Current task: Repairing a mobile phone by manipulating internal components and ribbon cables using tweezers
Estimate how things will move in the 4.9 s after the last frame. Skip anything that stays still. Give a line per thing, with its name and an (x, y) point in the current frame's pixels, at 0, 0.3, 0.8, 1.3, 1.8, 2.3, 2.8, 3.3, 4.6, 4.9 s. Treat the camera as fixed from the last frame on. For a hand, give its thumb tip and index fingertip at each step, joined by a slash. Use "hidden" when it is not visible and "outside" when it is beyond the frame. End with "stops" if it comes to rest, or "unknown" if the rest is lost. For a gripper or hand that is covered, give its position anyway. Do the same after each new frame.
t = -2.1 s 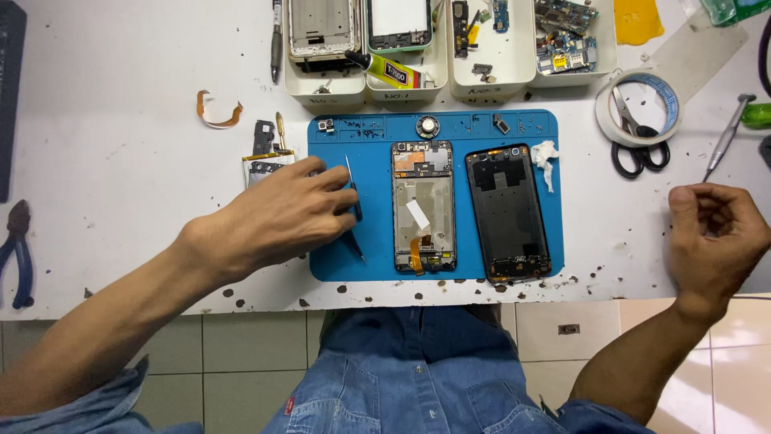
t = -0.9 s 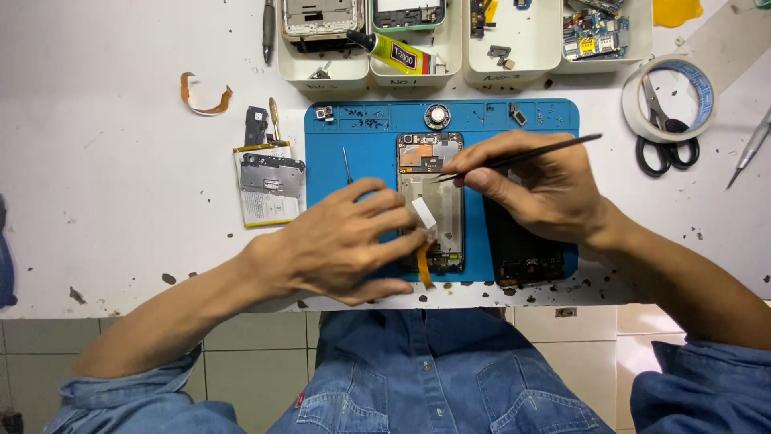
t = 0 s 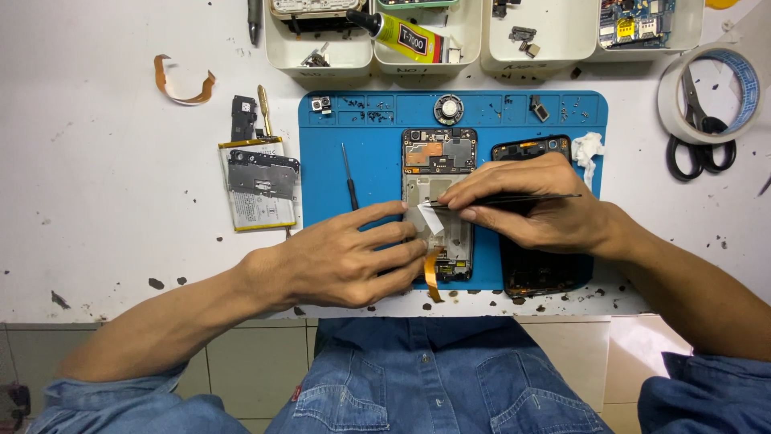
black tweezers: (506, 199) (504, 200) (504, 203) (505, 207) (506, 212) (504, 231) (507, 212) (509, 205) (506, 198) (505, 198)
left hand: (416, 265)/(423, 260) (418, 280)/(415, 261) (417, 275)/(422, 260) (418, 282)/(418, 257) stops
right hand: (460, 218)/(450, 206) (460, 219)/(449, 207) (460, 220)/(449, 208) (462, 225)/(454, 216) (466, 224)/(454, 221) (493, 244)/(457, 232) (477, 219)/(459, 224) (474, 227)/(462, 220) (467, 225)/(455, 213) (467, 223)/(455, 214)

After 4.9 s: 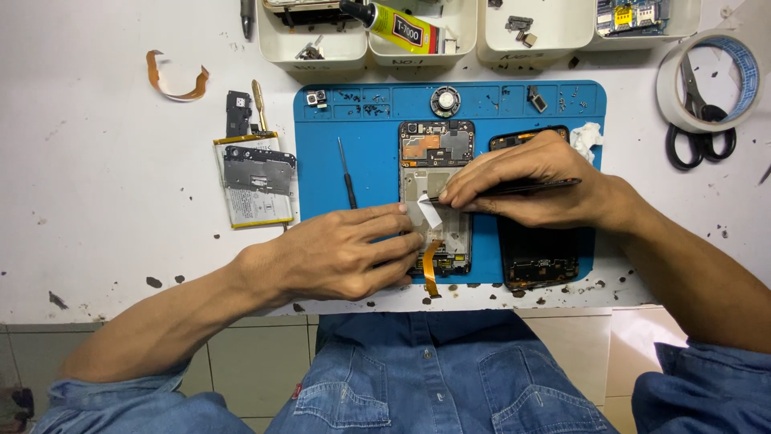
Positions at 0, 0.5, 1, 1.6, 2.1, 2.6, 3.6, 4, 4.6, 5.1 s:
left hand: (418, 277)/(430, 246) (416, 283)/(430, 249) (407, 264)/(409, 240) (409, 247)/(408, 207) (409, 246)/(408, 208) (409, 246)/(408, 208) (409, 245)/(408, 208) (409, 245)/(406, 209) (410, 248)/(415, 212) (411, 253)/(415, 214)

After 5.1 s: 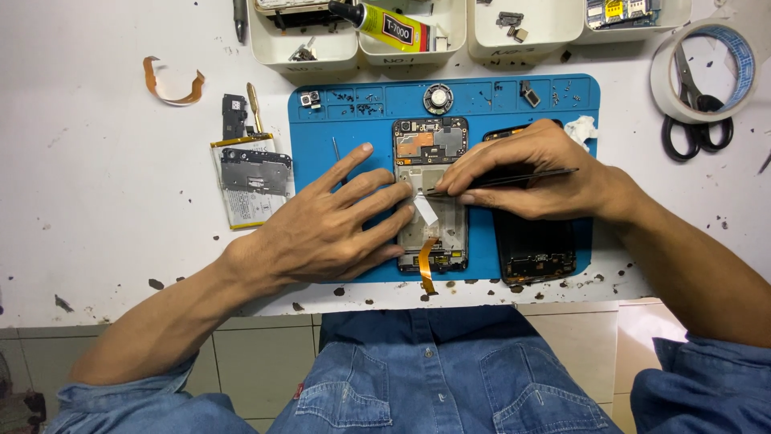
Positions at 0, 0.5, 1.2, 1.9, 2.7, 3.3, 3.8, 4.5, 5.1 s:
left hand: (407, 250)/(410, 210) (406, 249)/(411, 211) (405, 247)/(410, 209) (405, 247)/(410, 211) (409, 257)/(411, 226) stops

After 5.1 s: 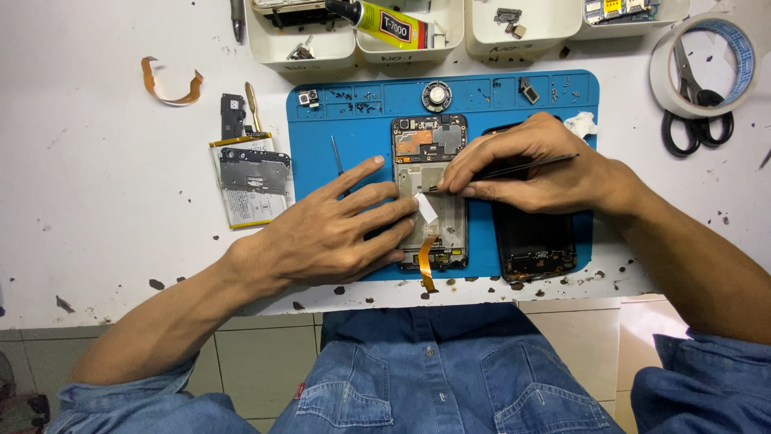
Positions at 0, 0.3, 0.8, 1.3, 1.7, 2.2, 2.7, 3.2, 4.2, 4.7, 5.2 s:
black tweezers: (501, 172) (501, 173) (502, 171) (502, 170) (501, 171) (532, 149) (571, 119) (557, 126) (517, 152) (574, 128) (681, 206)
left hand: (409, 254)/(410, 225) (411, 256)/(410, 224) (410, 255)/(411, 225) (411, 256)/(410, 224) (409, 257)/(411, 226) (409, 256)/(406, 228) (408, 290)/(397, 238) (411, 276)/(397, 241) (404, 261)/(406, 230) (409, 268)/(404, 231) (405, 273)/(391, 218)
right hand: (463, 198)/(451, 188) (464, 199)/(452, 190) (463, 194)/(453, 189) (461, 192)/(451, 187) (463, 194)/(451, 189) (483, 176)/(490, 156) (520, 141)/(531, 122) (503, 152)/(505, 130) (479, 169)/(476, 156) (523, 152)/(536, 127) (656, 219)/(644, 179)

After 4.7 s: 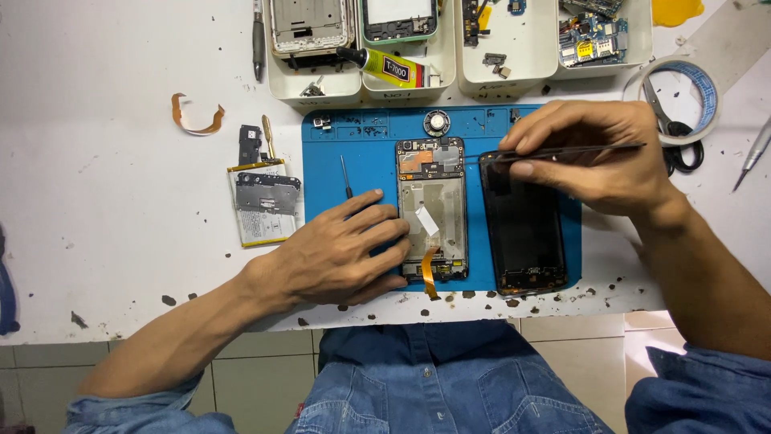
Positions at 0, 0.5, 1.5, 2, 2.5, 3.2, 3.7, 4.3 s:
black tweezers: (554, 153) (655, 222) (605, 203) (633, 205) (495, 162) (492, 175) stops
left hand: (409, 281)/(405, 247) (406, 288)/(392, 236) (405, 293)/(390, 239) (436, 311)/(441, 256) (441, 286)/(441, 274) (431, 286)/(432, 277) stops
right hand: (511, 175)/(521, 152) (634, 234)/(621, 198) (575, 214)/(586, 187) (616, 215)/(586, 179) (458, 187)/(453, 175) (456, 194)/(451, 189) stops

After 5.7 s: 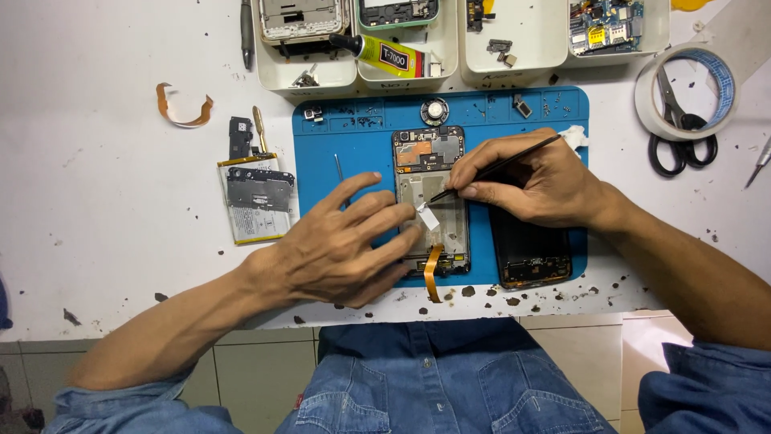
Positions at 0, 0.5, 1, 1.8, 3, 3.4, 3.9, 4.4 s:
left hand: (413, 260)/(421, 236) (414, 212)/(406, 199) (383, 199)/(404, 198) (411, 222)/(416, 221) (404, 211)/(410, 210) (414, 230)/(423, 222) stops

